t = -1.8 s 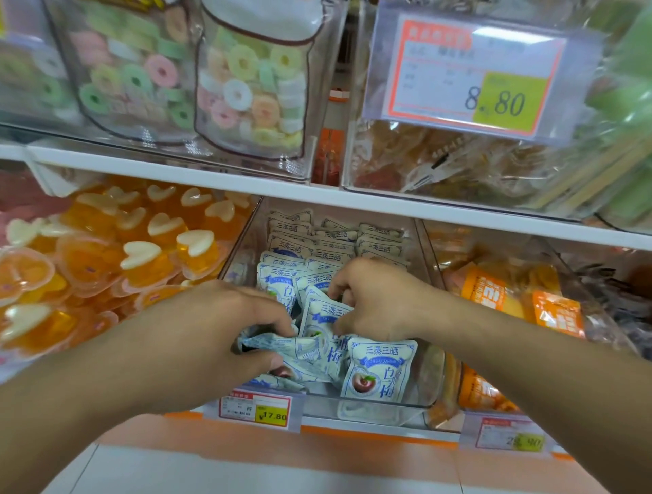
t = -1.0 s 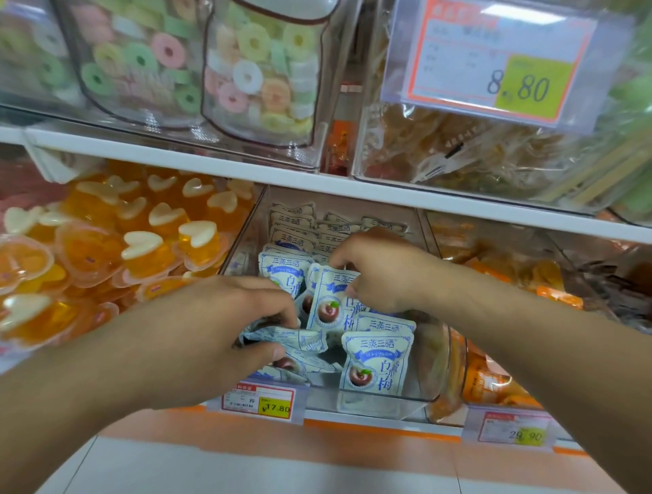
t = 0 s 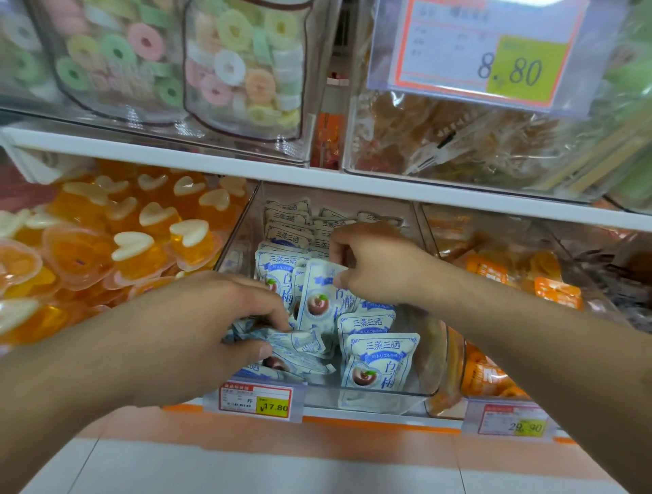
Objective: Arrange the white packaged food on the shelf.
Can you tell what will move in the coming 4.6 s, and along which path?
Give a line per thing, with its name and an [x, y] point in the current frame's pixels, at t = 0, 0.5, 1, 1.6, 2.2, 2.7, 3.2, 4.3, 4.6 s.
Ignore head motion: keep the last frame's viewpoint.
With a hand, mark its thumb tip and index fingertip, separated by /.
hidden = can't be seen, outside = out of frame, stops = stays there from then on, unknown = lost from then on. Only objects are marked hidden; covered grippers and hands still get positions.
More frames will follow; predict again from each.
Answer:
white and blue plum packet: [325, 298] [315, 308] [322, 288] hidden hidden hidden hidden hidden hidden
white and blue plum packet: [288, 341] [287, 341] [284, 334] [301, 340] [314, 291] [356, 328] [377, 276] [317, 300] [336, 314]
white and blue plum packet: hidden hidden hidden hidden [311, 357] [311, 357] [311, 357] [303, 342] [302, 334]
left hand: [290, 352]/[305, 329] [281, 348]/[295, 325] [287, 339]/[299, 318] [271, 327]/[286, 316] [263, 248]/[270, 247] [342, 320]/[355, 310] [344, 299]/[356, 269] [280, 308]/[272, 318] [281, 292]/[276, 307]
right hand: [339, 279]/[339, 266] [312, 315]/[333, 290] [326, 306]/[349, 288] [309, 318]/[307, 319] [369, 286]/[360, 288] [433, 310]/[410, 273] [383, 301]/[402, 287] [331, 312]/[321, 295] [358, 326]/[319, 290]

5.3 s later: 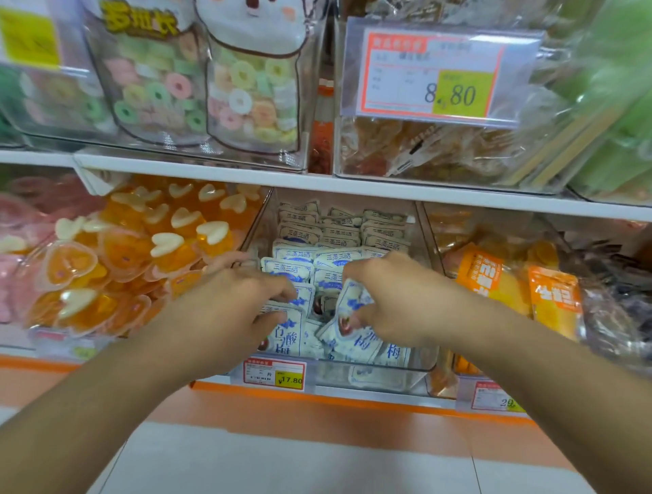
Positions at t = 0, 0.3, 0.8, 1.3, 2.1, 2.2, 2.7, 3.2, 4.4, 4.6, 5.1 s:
white and blue plum packet: [354, 328] [339, 335] [340, 339] stops
white and blue plum packet: [285, 332] [286, 337] [252, 316] [196, 287] [229, 313] [251, 312] [287, 336] [291, 331] [272, 342] stops
white and blue plum packet: [390, 356] [390, 356] [390, 356] [390, 356] [390, 356] [390, 356] [390, 345] stops
left hand: [290, 306]/[301, 287] [281, 320]/[288, 320] [222, 293]/[246, 294] [182, 254]/[196, 239] [232, 275]/[236, 281] [254, 273]/[252, 280] [258, 317]/[272, 318] [298, 311]/[307, 288] [282, 298]/[296, 262] [280, 301]/[281, 294] [269, 311]/[286, 291]
right hand: [350, 322]/[352, 291] [334, 343]/[352, 316] [309, 339]/[291, 322] [306, 300]/[307, 293] [306, 281]/[295, 286] [325, 270]/[311, 281] [381, 317]/[375, 296] [372, 311]/[358, 290] [300, 292]/[295, 292] [309, 260]/[293, 256] [319, 258]/[296, 248]

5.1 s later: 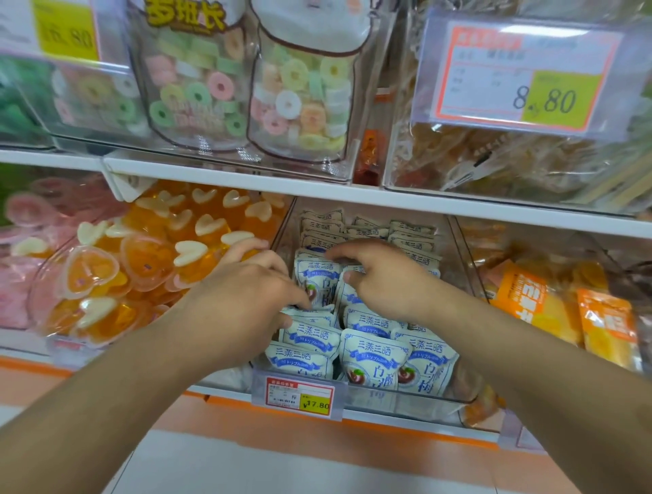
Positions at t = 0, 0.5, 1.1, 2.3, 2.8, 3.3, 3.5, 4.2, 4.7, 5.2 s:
left hand: [294, 327]/[312, 305] [300, 321]/[320, 278] [266, 307]/[314, 295] [357, 251]/[358, 251] [326, 250]/[342, 248] [318, 249]/[325, 250] [320, 253]/[324, 254] [354, 253]/[350, 249] [341, 295]/[350, 293] [366, 295]/[375, 292]
right hand: [347, 271]/[321, 260] [342, 284]/[318, 276] [381, 295]/[390, 293] [416, 291]/[450, 300] [370, 275]/[367, 263] [373, 272]/[370, 265] [376, 277]/[374, 269] [426, 263]/[408, 243] [434, 292]/[420, 275] [410, 309]/[436, 306]

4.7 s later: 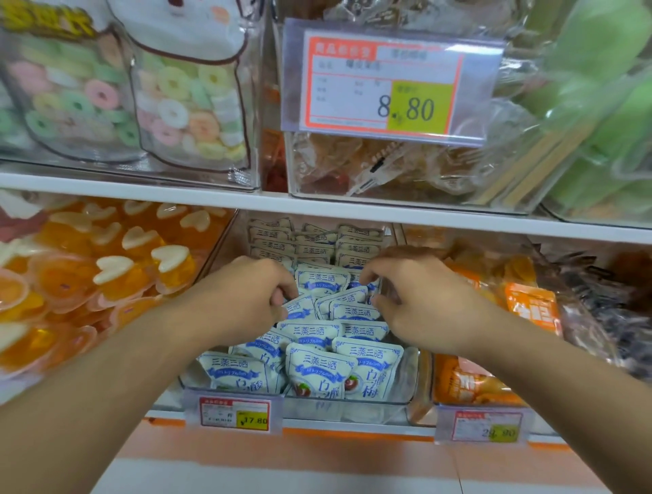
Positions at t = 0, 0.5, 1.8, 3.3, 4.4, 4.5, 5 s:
white and blue plum packet: [369, 369] [369, 369] [369, 369] [369, 369] [362, 386] [363, 391] [372, 387]
left hand: [285, 302]/[294, 300] [309, 301]/[319, 297] [249, 319]/[245, 325] [290, 261]/[298, 263] [290, 341]/[286, 349] [288, 338]/[289, 335] [213, 326]/[233, 281]
right hand: [375, 294]/[361, 278] [354, 313]/[377, 308] [327, 308]/[350, 300] [355, 286]/[347, 276] [363, 380]/[361, 368] [366, 386]/[373, 381] [306, 299]/[299, 293]

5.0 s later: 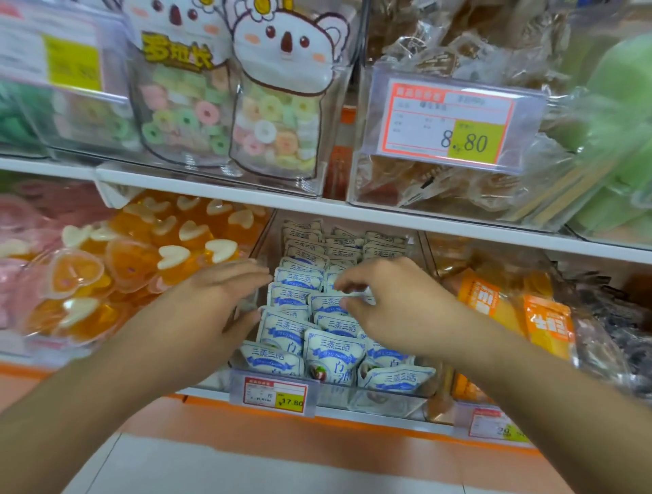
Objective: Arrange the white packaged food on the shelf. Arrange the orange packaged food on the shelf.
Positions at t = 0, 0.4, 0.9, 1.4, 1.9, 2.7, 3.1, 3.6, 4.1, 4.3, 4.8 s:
white and blue plum packet: [396, 381] [396, 381] [396, 381] [396, 381] [396, 381] [396, 381] [387, 368] [386, 376] hidden hidden hidden
orange dried mango packet: [490, 305] [490, 305] [490, 305] [490, 305] [490, 305] [490, 305] [490, 305] [490, 305] [493, 311] [484, 310] [501, 314]
left hand: [259, 313]/[276, 274] [252, 311]/[271, 277] [252, 311]/[272, 285] [249, 317]/[269, 293] [248, 315]/[268, 294] [284, 324]/[298, 304] [263, 362]/[267, 347] [320, 351]/[318, 325] [498, 340]/[493, 285] [514, 331]/[496, 271] [521, 322]/[522, 307]
right hand: [341, 295]/[333, 290] [299, 302]/[287, 286] [282, 293]/[276, 292] [291, 280]/[303, 287] [285, 274]/[287, 281] [385, 281]/[367, 268] [386, 351]/[394, 350] [393, 357]/[382, 329] [542, 343]/[522, 300] [502, 336]/[508, 275] [520, 329]/[525, 297]

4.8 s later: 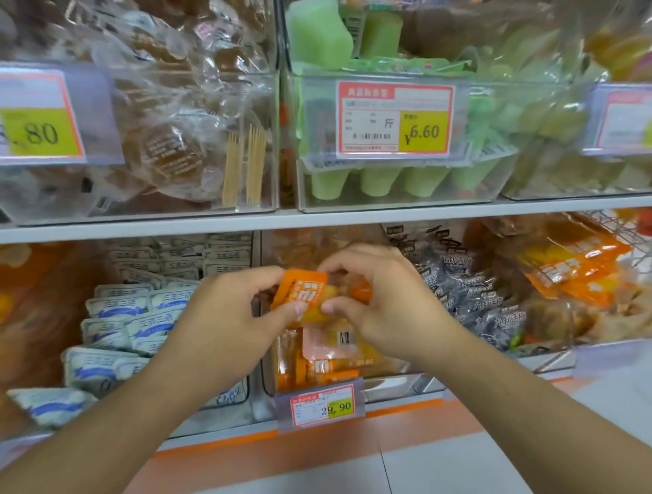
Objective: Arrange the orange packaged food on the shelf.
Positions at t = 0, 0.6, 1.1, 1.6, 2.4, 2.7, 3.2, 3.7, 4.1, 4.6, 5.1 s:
orange dried mango packet: [309, 297] [278, 320] [301, 358] [274, 346] [202, 357] [214, 353] [248, 359] [255, 353] [244, 356] [182, 349] [190, 348]
orange dried mango packet: hidden [367, 327] [354, 321] [374, 368] [202, 361] [213, 357] [247, 364] [261, 352] [247, 359] [176, 352] [185, 351]
orange dried mango packet: [331, 339] [331, 339] [331, 339] [331, 339] [331, 339] [324, 332] [349, 341] [329, 396] [303, 349] [160, 354] [172, 353]
orange dried mango packet: hidden hidden hidden [363, 281] [363, 281] [363, 281] [363, 281] [363, 281] [363, 281] [363, 281] [298, 313]
left hand: [306, 305]/[305, 289] [267, 334]/[269, 317] [318, 357]/[308, 340] [279, 330]/[268, 318] [211, 358]/[198, 351] [228, 356]/[217, 337] [254, 357]/[255, 339] [272, 355]/[275, 335] [255, 340]/[270, 330] [196, 337]/[190, 327] [197, 334]/[199, 321]
right hand: [324, 308]/[319, 277] [380, 313]/[392, 310] [383, 309]/[397, 305] [378, 343]/[380, 337] [352, 364]/[337, 371] [355, 380]/[338, 372] [387, 304]/[385, 304] [352, 355]/[362, 336] [328, 337]/[373, 353] [330, 333]/[321, 315] [319, 285]/[317, 297]

